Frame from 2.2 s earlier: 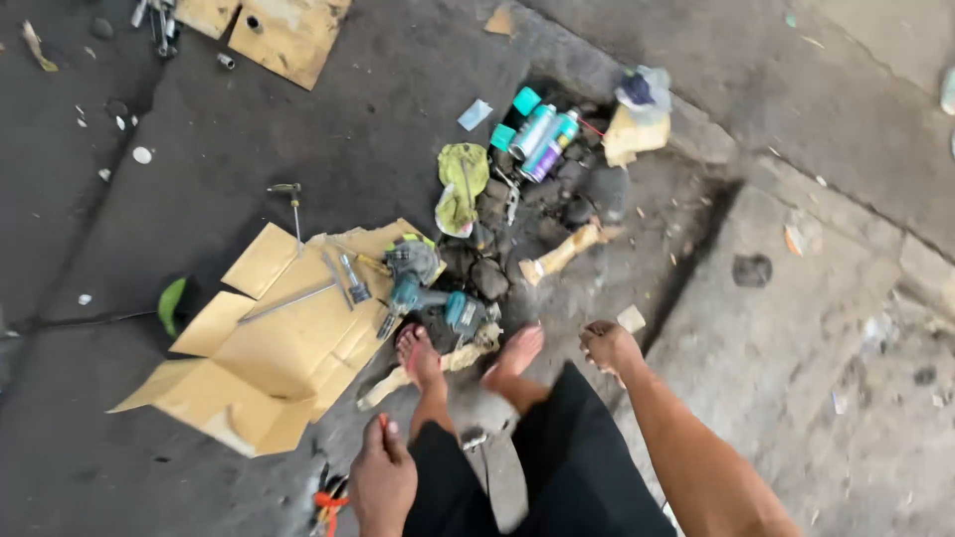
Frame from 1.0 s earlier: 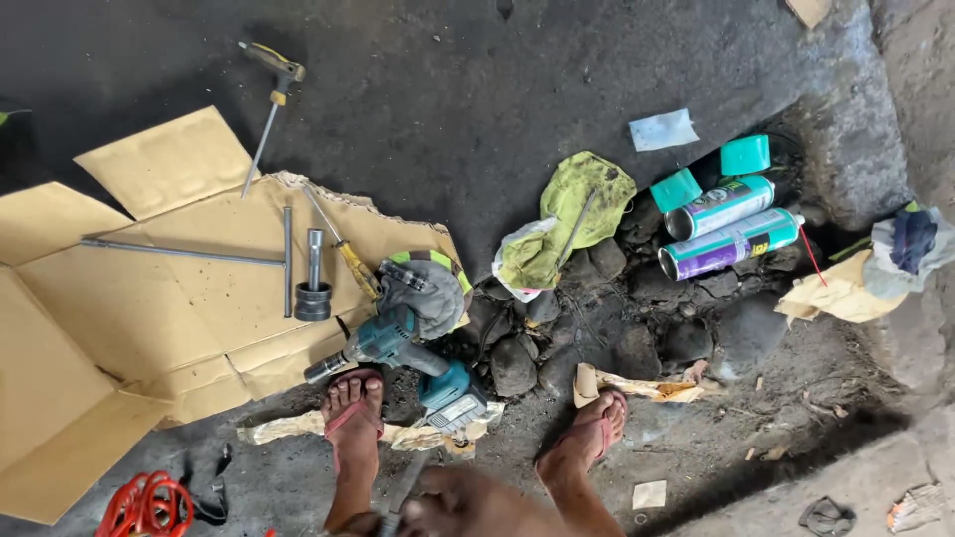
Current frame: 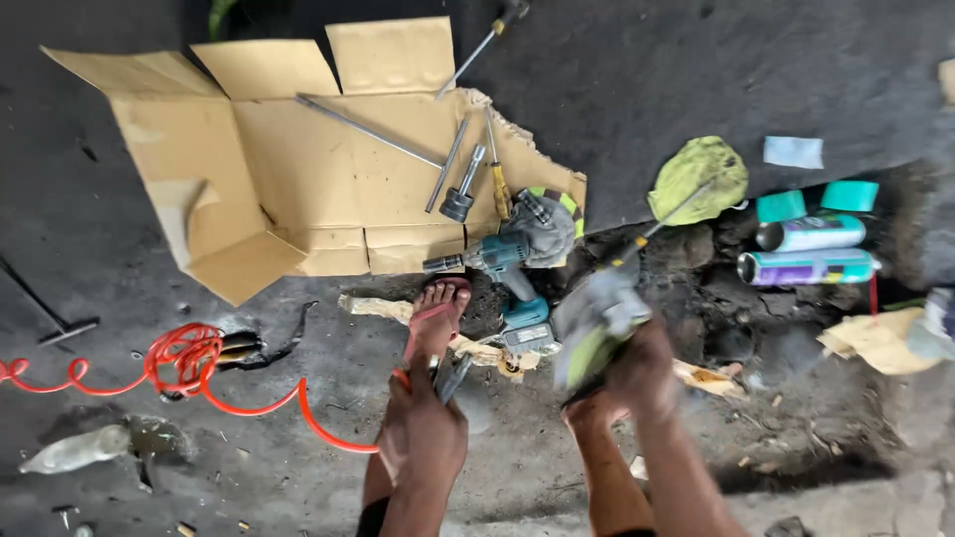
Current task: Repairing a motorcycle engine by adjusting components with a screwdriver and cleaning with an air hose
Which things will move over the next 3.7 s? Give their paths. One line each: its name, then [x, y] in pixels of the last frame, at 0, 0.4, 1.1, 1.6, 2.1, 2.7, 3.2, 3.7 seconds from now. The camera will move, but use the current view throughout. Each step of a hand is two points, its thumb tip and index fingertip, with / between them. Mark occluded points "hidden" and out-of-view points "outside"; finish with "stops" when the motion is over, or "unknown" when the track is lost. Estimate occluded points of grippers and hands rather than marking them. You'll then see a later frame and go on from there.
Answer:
orange coiled air hose: [187, 358] [162, 369] [181, 386] [131, 439] outside outside outside hidden
silver air blow gun: [454, 377] [460, 395] [471, 420] [496, 456] [415, 520] outside hidden hidden
gray rag with lime stripes: [543, 225] [543, 225] [578, 227] [580, 259] [529, 284] outside outside hidden
yellow-green rag with white edge: [597, 325] [481, 347] [435, 246] stops
left hand: [437, 398]/[422, 360] [469, 404]/[453, 397] [466, 441]/[447, 436] [477, 465]/[467, 454] [431, 416]/[417, 421] outside outside unknown
right hand: [624, 332]/[631, 305] [496, 316]/[498, 334] [588, 256]/[599, 257] [594, 322]/[599, 317] [553, 296]/[547, 296] outside unknown

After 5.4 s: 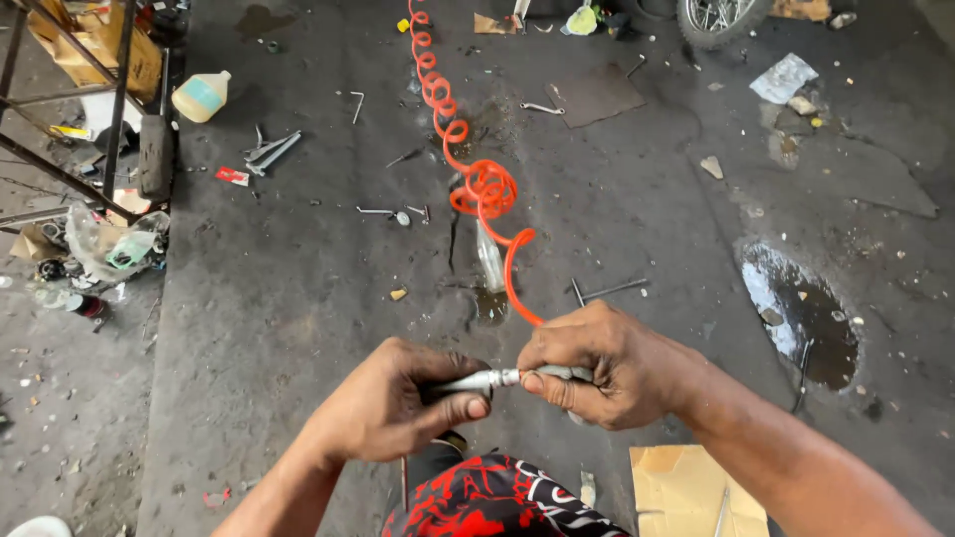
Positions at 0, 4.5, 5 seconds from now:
orange coiled air hose: [485, 189] outside outside
right hand: [537, 384]/[533, 387] outside outside

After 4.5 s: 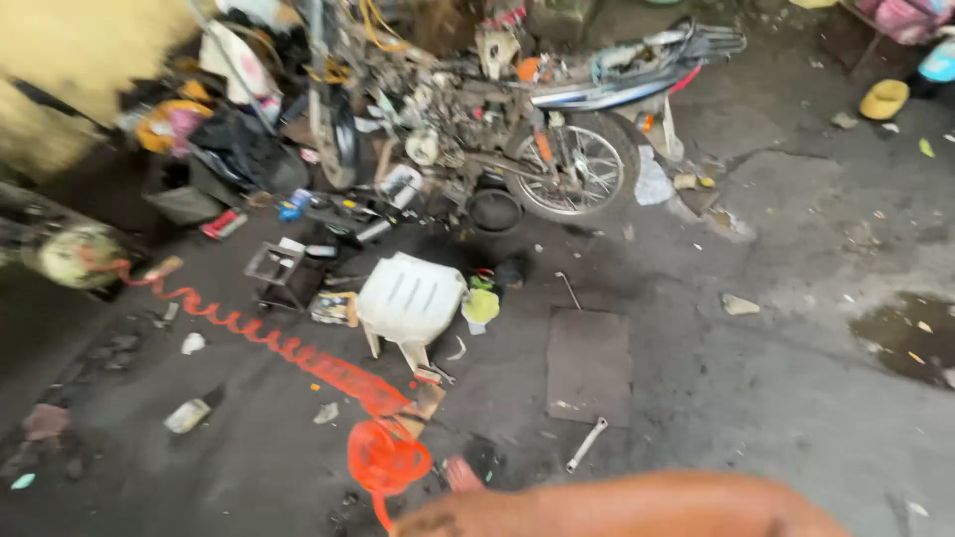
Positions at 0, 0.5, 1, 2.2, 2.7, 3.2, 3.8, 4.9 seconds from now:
orange coiled air hose: [386, 452] [263, 163] [365, 113] [188, 88] [247, 125] [336, 142] [209, 55] [342, 116]
silver air blow gun: hidden hidden [392, 335] [229, 294] [268, 280] [307, 265] [175, 90] [415, 65]
gray rag with lime stripes: hidden hidden [381, 159] [214, 148] [289, 164] [349, 177] [181, 76] [408, 93]
right hand: outside [351, 238]/[323, 224] [368, 166]/[361, 153] [229, 146]/[209, 130] [278, 165]/[264, 156] [320, 155]/[317, 170] [190, 94]/[180, 46] [403, 58]/[417, 82]

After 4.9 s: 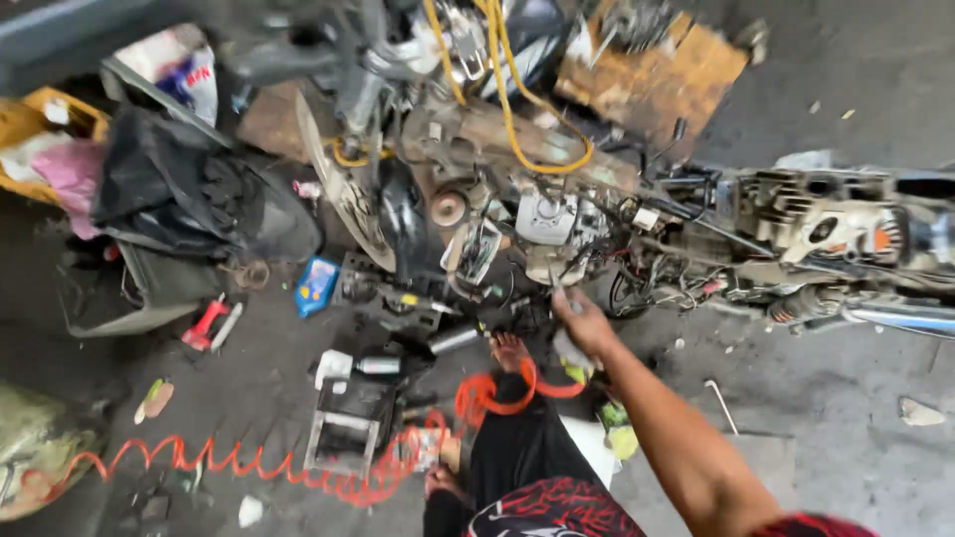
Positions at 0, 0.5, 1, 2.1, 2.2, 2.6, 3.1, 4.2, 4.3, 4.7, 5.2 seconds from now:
orange coiled air hose: [477, 400] [483, 297] [496, 292] [499, 274] [499, 276] [481, 303] [477, 293] [494, 290] [496, 294] [410, 374] [408, 429]
silver air blow gun: [564, 289] [555, 225] [510, 291] [558, 231] [556, 233] [547, 218] [541, 223] [547, 228] [553, 227] [434, 310] [339, 425]
gray rag with lime stripes: [571, 352] [570, 276] [557, 333] [566, 283] [564, 283] [562, 272] [550, 272] [558, 286] [560, 285] [446, 340] [528, 434]
right hand: [556, 296]/[559, 300] [555, 230]/[557, 240] [518, 298]/[512, 306] [553, 235]/[562, 253] [551, 234]/[560, 251] [549, 223]/[549, 245] [527, 228]/[543, 235] [543, 233]/[569, 243] [544, 234]/[567, 242] [467, 369]/[459, 322] [526, 446]/[526, 406]

